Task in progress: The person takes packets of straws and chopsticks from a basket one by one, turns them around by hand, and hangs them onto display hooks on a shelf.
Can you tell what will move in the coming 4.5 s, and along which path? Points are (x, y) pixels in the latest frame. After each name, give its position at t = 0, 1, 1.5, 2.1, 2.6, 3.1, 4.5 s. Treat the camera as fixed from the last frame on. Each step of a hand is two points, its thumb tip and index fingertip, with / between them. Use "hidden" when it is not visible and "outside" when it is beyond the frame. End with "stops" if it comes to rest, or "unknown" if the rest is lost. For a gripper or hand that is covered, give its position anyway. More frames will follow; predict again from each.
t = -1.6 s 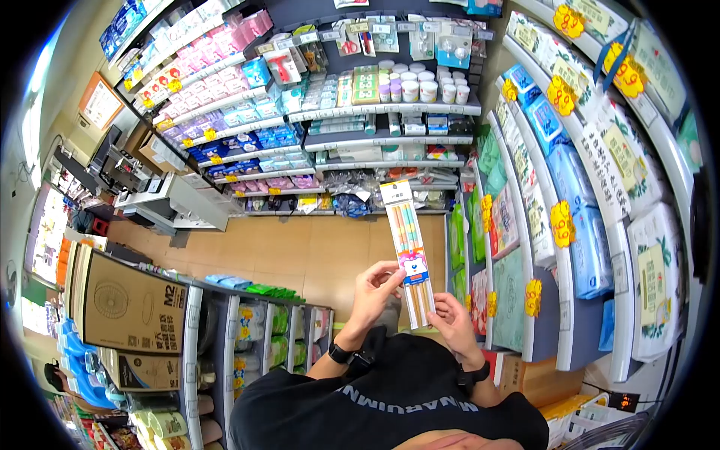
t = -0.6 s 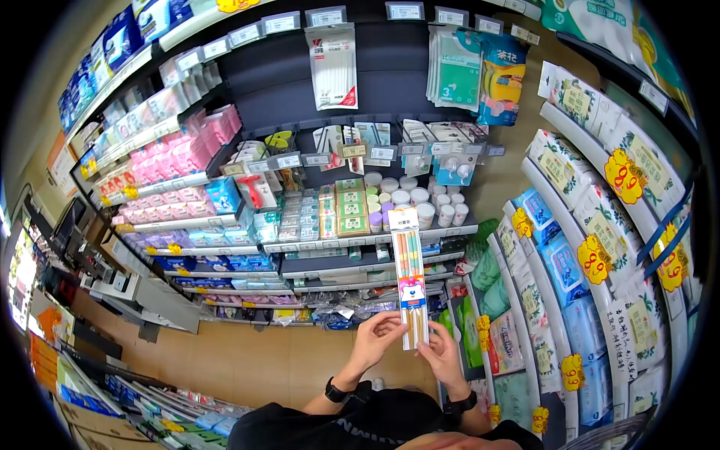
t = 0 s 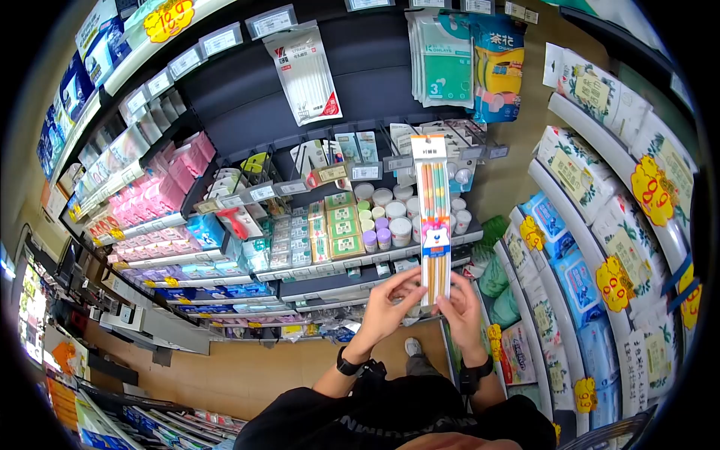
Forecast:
narrow packet of colorful chopsticks: (433, 220) (429, 84) (424, 80) (409, 66) (401, 63) (402, 73) (402, 73)
left hand: (422, 293)/(420, 268) (434, 136)/(426, 117) (430, 130)/(422, 113) (414, 140)/(403, 122) (409, 160)/(402, 141) (398, 193)/(393, 174) (364, 369)/(368, 352)
right hand: (439, 300)/(447, 273) (448, 141)/(451, 120) (445, 133)/(447, 114) (428, 107)/(432, 92) (412, 107)/(418, 92) (443, 177)/(435, 159) (419, 374)/(415, 357)

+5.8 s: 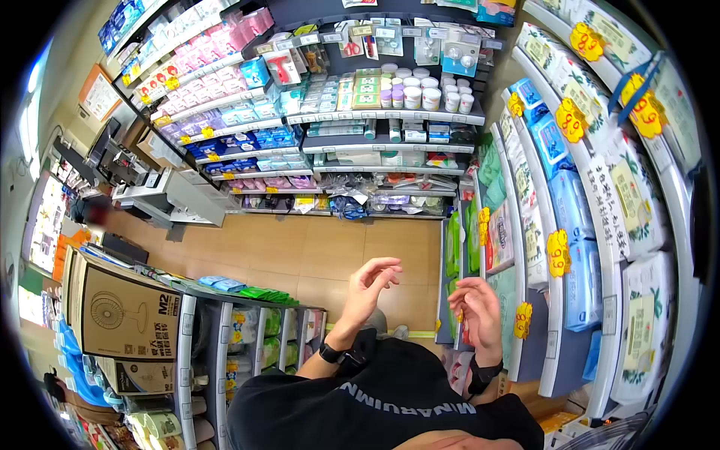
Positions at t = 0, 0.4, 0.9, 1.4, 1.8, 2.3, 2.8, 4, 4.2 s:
left hand: (391, 272)/(397, 262) (393, 309)/(403, 298) (345, 366)/(361, 355) (363, 419)/(379, 415) outside outside outside outside/(573, 446) outside
right hand: (469, 294)/(461, 282) (456, 340)/(449, 328) (386, 401)/(383, 388) outside/(388, 445) outside outside outside outside outside

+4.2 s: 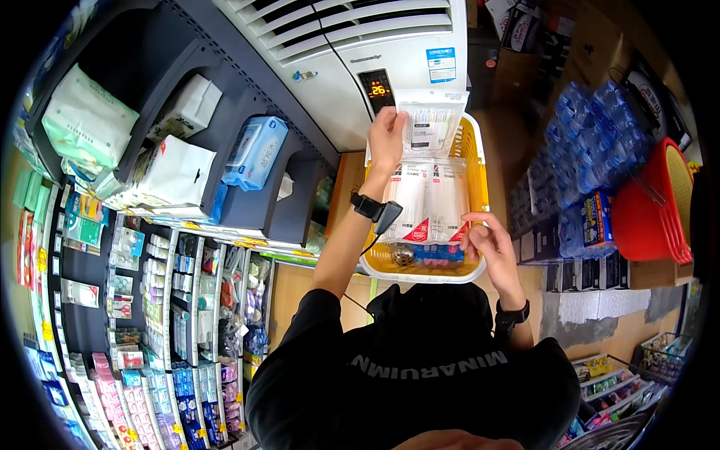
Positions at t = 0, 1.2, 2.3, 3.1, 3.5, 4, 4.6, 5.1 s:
packet of striped straws with green label: (430, 125) (290, 296) (260, 379) (265, 383) (264, 376) stops
left hand: (404, 115)/(403, 116) (230, 341)/(232, 330) (242, 431)/(238, 421) (247, 421)/(250, 405) (251, 420)/(245, 406) (247, 420)/(234, 413) (247, 421)/(242, 414) (247, 422)/(243, 415)
right hand: (473, 231)/(465, 219) (294, 334)/(284, 311) (256, 407)/(245, 393) (260, 415)/(250, 403) (254, 416)/(244, 408) (251, 397)/(247, 392) (256, 398)/(253, 394) (257, 400)/(254, 395)

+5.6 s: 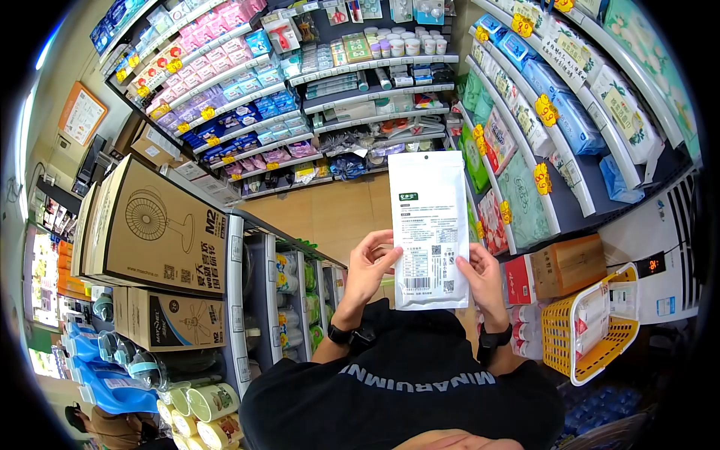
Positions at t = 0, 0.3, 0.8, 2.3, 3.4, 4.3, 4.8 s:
packet of striped straws with green label: (429, 231) (428, 232) (430, 233) (432, 234) (432, 249) (435, 241) (434, 231)
left hand: (400, 249)/(396, 235) (400, 250)/(396, 235) (400, 251)/(397, 237) (396, 247)/(399, 235) (424, 270)/(423, 250) (412, 267)/(406, 248) (413, 257)/(416, 249)
right hand: (458, 260)/(456, 250) (458, 260)/(456, 251) (458, 261)/(457, 254) (461, 260)/(467, 239) (440, 277)/(442, 257) (457, 264)/(456, 253) (456, 259)/(458, 243)

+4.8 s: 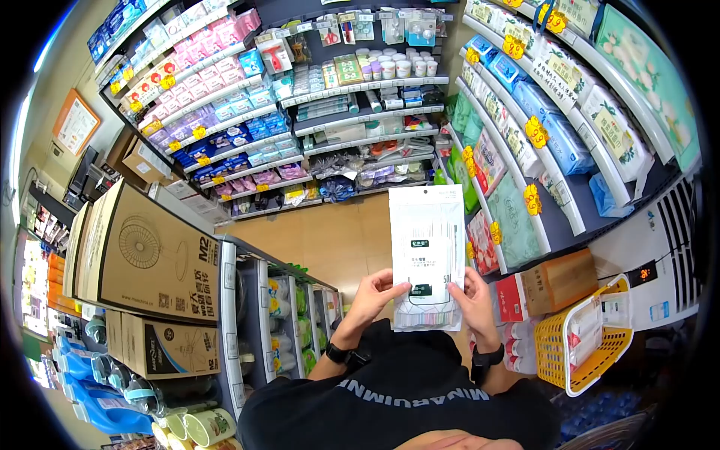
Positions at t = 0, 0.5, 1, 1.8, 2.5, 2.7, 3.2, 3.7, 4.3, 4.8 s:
packet of striped straws with green label: (428, 259) (422, 198) (440, 122) (433, 99) (390, 18) outside outside outside stops
left hand: (407, 285)/(410, 277) (409, 220)/(409, 216) (430, 154)/(429, 150) (428, 126)/(424, 122) (380, 44)/(375, 38) (372, 22)/(368, 17) outside outside stops
right hand: (450, 285)/(451, 270) (446, 241)/(445, 231) (470, 158)/(467, 149) (465, 137)/(463, 127) (414, 43)/(414, 39) (403, 23)/(404, 21) (393, 1)/outside outside stops

